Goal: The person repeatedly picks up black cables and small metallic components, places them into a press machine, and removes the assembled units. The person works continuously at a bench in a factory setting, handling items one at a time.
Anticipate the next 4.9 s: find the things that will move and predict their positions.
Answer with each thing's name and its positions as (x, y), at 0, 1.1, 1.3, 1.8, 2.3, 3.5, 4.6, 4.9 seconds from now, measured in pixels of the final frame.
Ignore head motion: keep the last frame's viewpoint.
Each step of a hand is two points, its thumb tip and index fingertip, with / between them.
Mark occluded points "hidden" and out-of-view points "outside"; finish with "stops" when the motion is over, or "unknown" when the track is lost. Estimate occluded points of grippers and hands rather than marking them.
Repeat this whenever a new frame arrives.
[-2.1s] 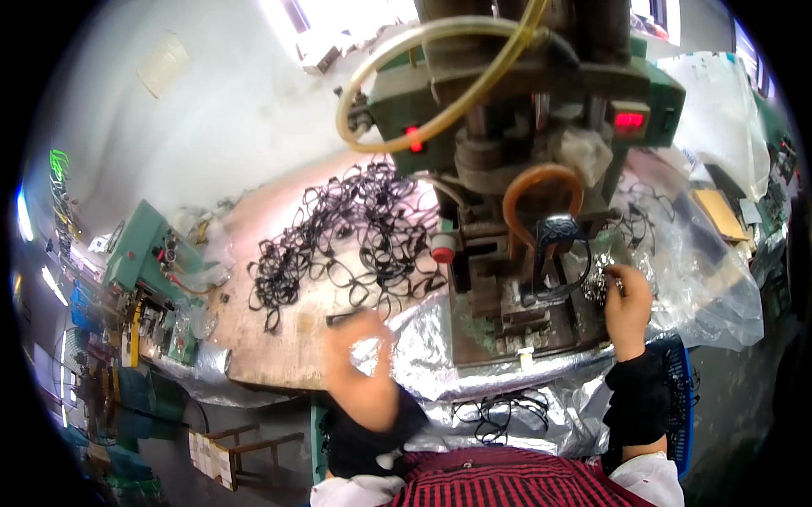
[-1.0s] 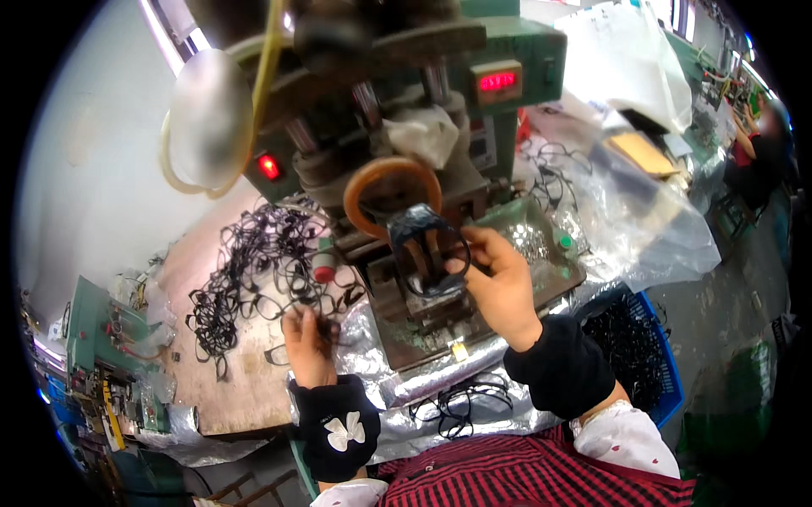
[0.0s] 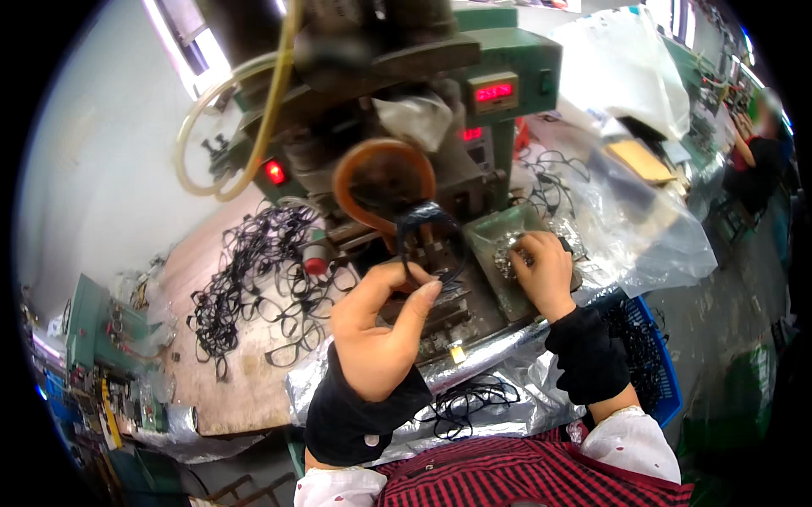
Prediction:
black eyeglass frame: (428, 248) (461, 250) (430, 251) hidden hidden hidden hidden hidden
black eyeglass frame: hidden hidden (306, 293) (267, 251) (410, 260) (448, 249) hidden hidden
black eyeglass frame: hidden hidden hidden hidden hidden hidden (294, 308) (382, 275)
left hand: (433, 288)/(422, 283) (318, 319)/(304, 304) (316, 291)/(317, 287) (278, 285)/(265, 271) (420, 297)/(407, 286) (279, 347)/(271, 356) (281, 310)/(279, 306) (393, 311)/(388, 305)
right hand: (517, 256)/(522, 250) (556, 286)/(554, 274) (476, 259)/(476, 239) (433, 273)/(442, 229) (529, 257)/(535, 251) (511, 235)/(512, 232) (437, 269)/(440, 235) (513, 265)/(518, 241)

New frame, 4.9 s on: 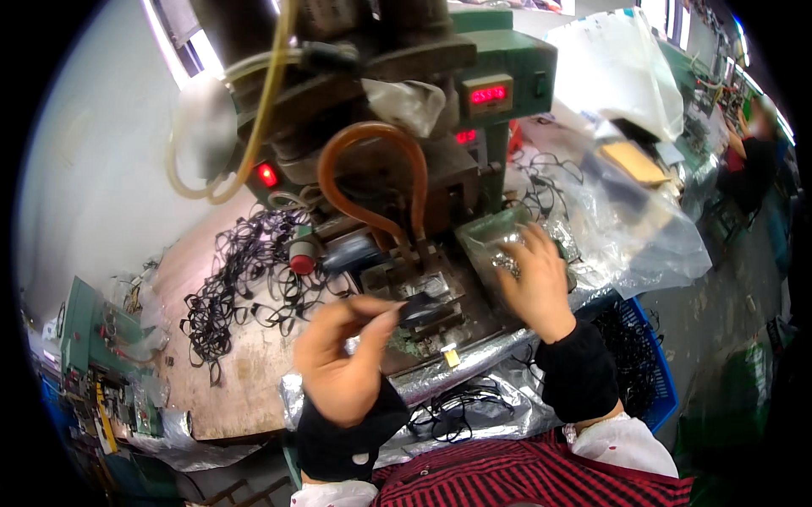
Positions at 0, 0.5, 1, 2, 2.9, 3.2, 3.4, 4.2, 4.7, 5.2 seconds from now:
black eyeglass frame: (374, 279) (412, 252) (456, 236) (416, 250) hidden hidden hidden hidden hidden hidden
black eyeglass frame: hidden hidden hidden (303, 328) (414, 252) (432, 262) (420, 256) (420, 256) (425, 253) hidden
black eyeglass frame: hidden hidden hidden hidden hidden hidden hidden (291, 313) (298, 288) (382, 272)
left hand: (385, 315)/(380, 309) (422, 294)/(416, 281) (241, 305)/(238, 300) (303, 328)/(295, 325) (417, 293)/(403, 281) (429, 310)/(414, 292) (361, 355)/(335, 339) (290, 324)/(288, 319) (293, 303)/(284, 295) (397, 312)/(376, 303)
right hand: (505, 269)/(510, 245) (498, 269)/(491, 253) (517, 250)/(517, 243) (440, 266)/(448, 236) (521, 249)/(530, 242) (507, 253)/(518, 237) (516, 250)/(519, 245) (500, 245)/(496, 234) (446, 269)/(456, 230) (525, 285)/(531, 263)

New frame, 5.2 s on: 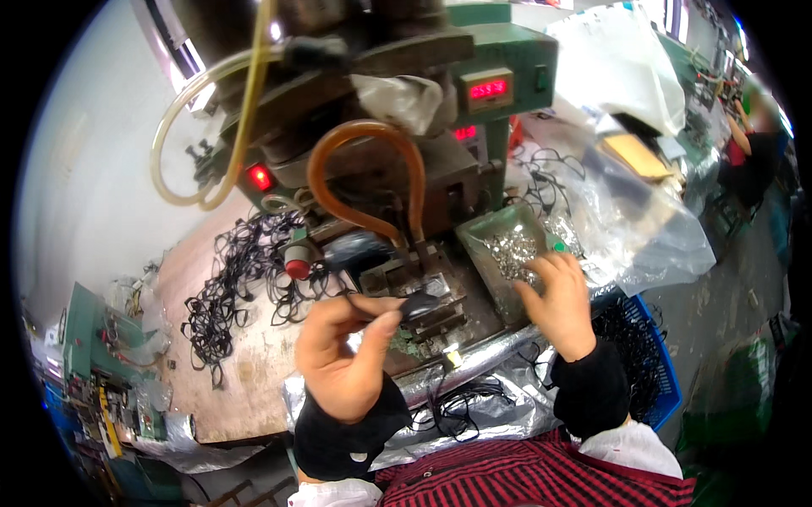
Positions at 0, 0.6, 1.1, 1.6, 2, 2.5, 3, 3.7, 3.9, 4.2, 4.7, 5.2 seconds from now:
black eyeglass frame: (378, 276) (426, 249) (445, 254) (445, 254) (420, 265) (420, 342) hidden hidden hidden hidden hidden hidden
black eyeglass frame: hidden hidden hidden hidden hidden (280, 315) (271, 293) (266, 333) (397, 277) (405, 256) (417, 258) (417, 258)
left hand: (393, 318)/(371, 310) (422, 304)/(412, 289) (319, 301)/(319, 293) (272, 323)/(273, 316) (282, 322)/(274, 308) (261, 306)/(270, 307) (251, 296)/(255, 294) (287, 374)/(270, 355) (405, 327)/(388, 309) (410, 307)/(398, 283) (299, 376)/(290, 368) (324, 321)/(310, 337)
right hand: (525, 286)/(531, 263) (498, 260)/(499, 248) (519, 245)/(519, 245) (559, 286)/(556, 277) (442, 277)/(441, 251) (434, 300)/(435, 248) (531, 288)/(537, 265) (516, 262)/(519, 258) (516, 262)/(519, 258) (525, 234)/(528, 229) (497, 256)/(499, 248) (498, 254)/(497, 245)

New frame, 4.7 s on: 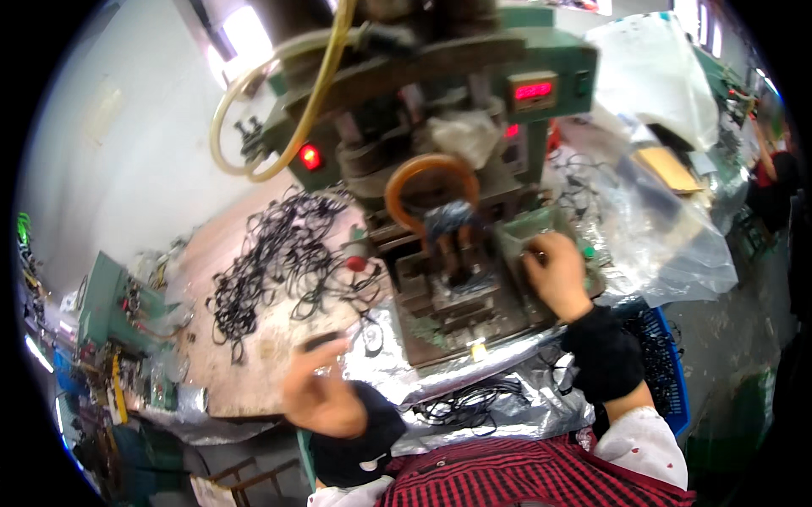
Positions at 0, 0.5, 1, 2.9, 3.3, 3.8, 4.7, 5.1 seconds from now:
black eyeglass frame: hidden hidden (342, 297) (465, 250) (465, 250) (464, 248) hidden hidden
black eyeglass frame: hidden hidden hidden hidden hidden (326, 295) (448, 244) (454, 250)
left hand: (333, 353)/(325, 344) (355, 304)/(340, 319) (343, 297)/(336, 293) (346, 293)/(347, 280) (344, 303)/(347, 291) (335, 302)/(325, 295) (461, 286)/(449, 274) (420, 429)/(423, 400)
right hand: (532, 255)/(535, 248) (533, 253)/(533, 244) (481, 260)/(480, 237) (543, 244)/(542, 235) (588, 283)/(587, 274) (480, 266)/(487, 234) (555, 248)/(556, 243) (562, 246)/(563, 240)

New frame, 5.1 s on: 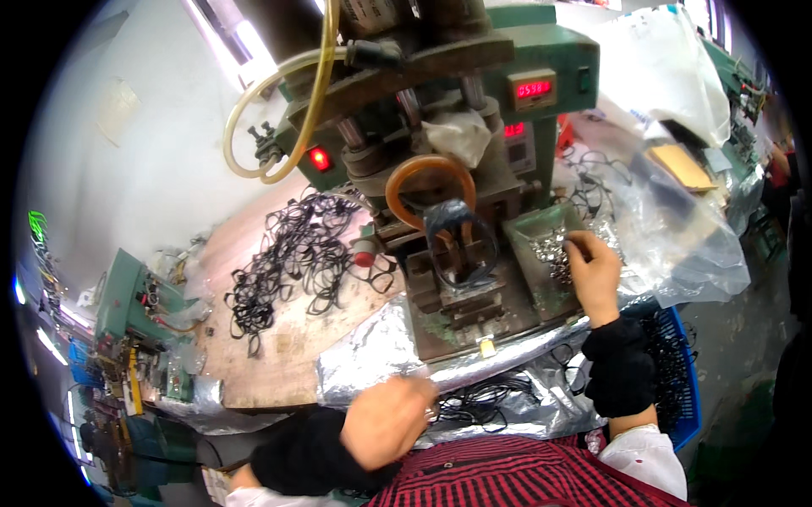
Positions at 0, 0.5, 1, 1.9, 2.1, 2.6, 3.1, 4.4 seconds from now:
black eyeglass frame: hidden hidden hidden (315, 285) (335, 185) (307, 204) (340, 287) (393, 440)
left hand: (423, 426)/(426, 398) outside/(391, 505) (367, 299)/(367, 290) (319, 307)/(309, 295) (335, 248)/(330, 237) (335, 259)/(326, 241) (326, 298)/(315, 286) (376, 437)/(379, 438)
right hand: (567, 243)/(568, 237) (562, 254)/(561, 245) (515, 276)/(511, 256) (488, 262)/(492, 226) (556, 255)/(560, 245) (569, 243)/(571, 235) (483, 266)/(483, 249) (561, 385)/(558, 351)

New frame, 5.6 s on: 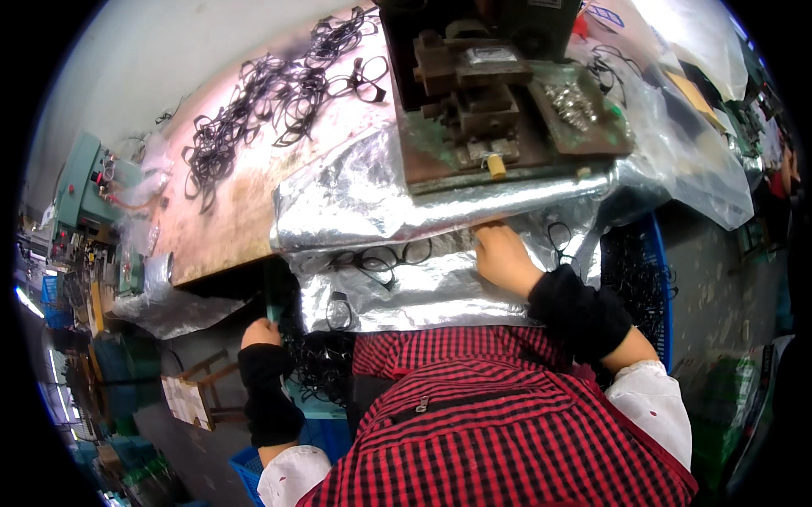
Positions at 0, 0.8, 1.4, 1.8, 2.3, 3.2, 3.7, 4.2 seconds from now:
black eyeglass frame: hidden (297, 248) (434, 64) (464, 81) (502, 85) (479, 38) (473, 75) (580, 146)
black eyeglass frame: hidden hidden hidden hidden hidden (331, 101) outside outside
bunch of black eyeglass frames: (391, 257) (352, 275) hidden hidden hidden hidden hidden hidden
left hand: (274, 323)/(269, 329) (282, 266)/(287, 266) (476, 29)/(464, 16) (493, 39)/(489, 27) (307, 79)/(294, 68) (325, 87)/(326, 92) outside (492, 30)/(484, 21)
right hand: (479, 256)/(471, 248) (361, 255)/(359, 248) (595, 149)/(594, 157) (583, 87)/(585, 80) (600, 108)/(597, 103) (516, 56)/(519, 37) (496, 48)/(502, 26) (574, 100)/(581, 92)

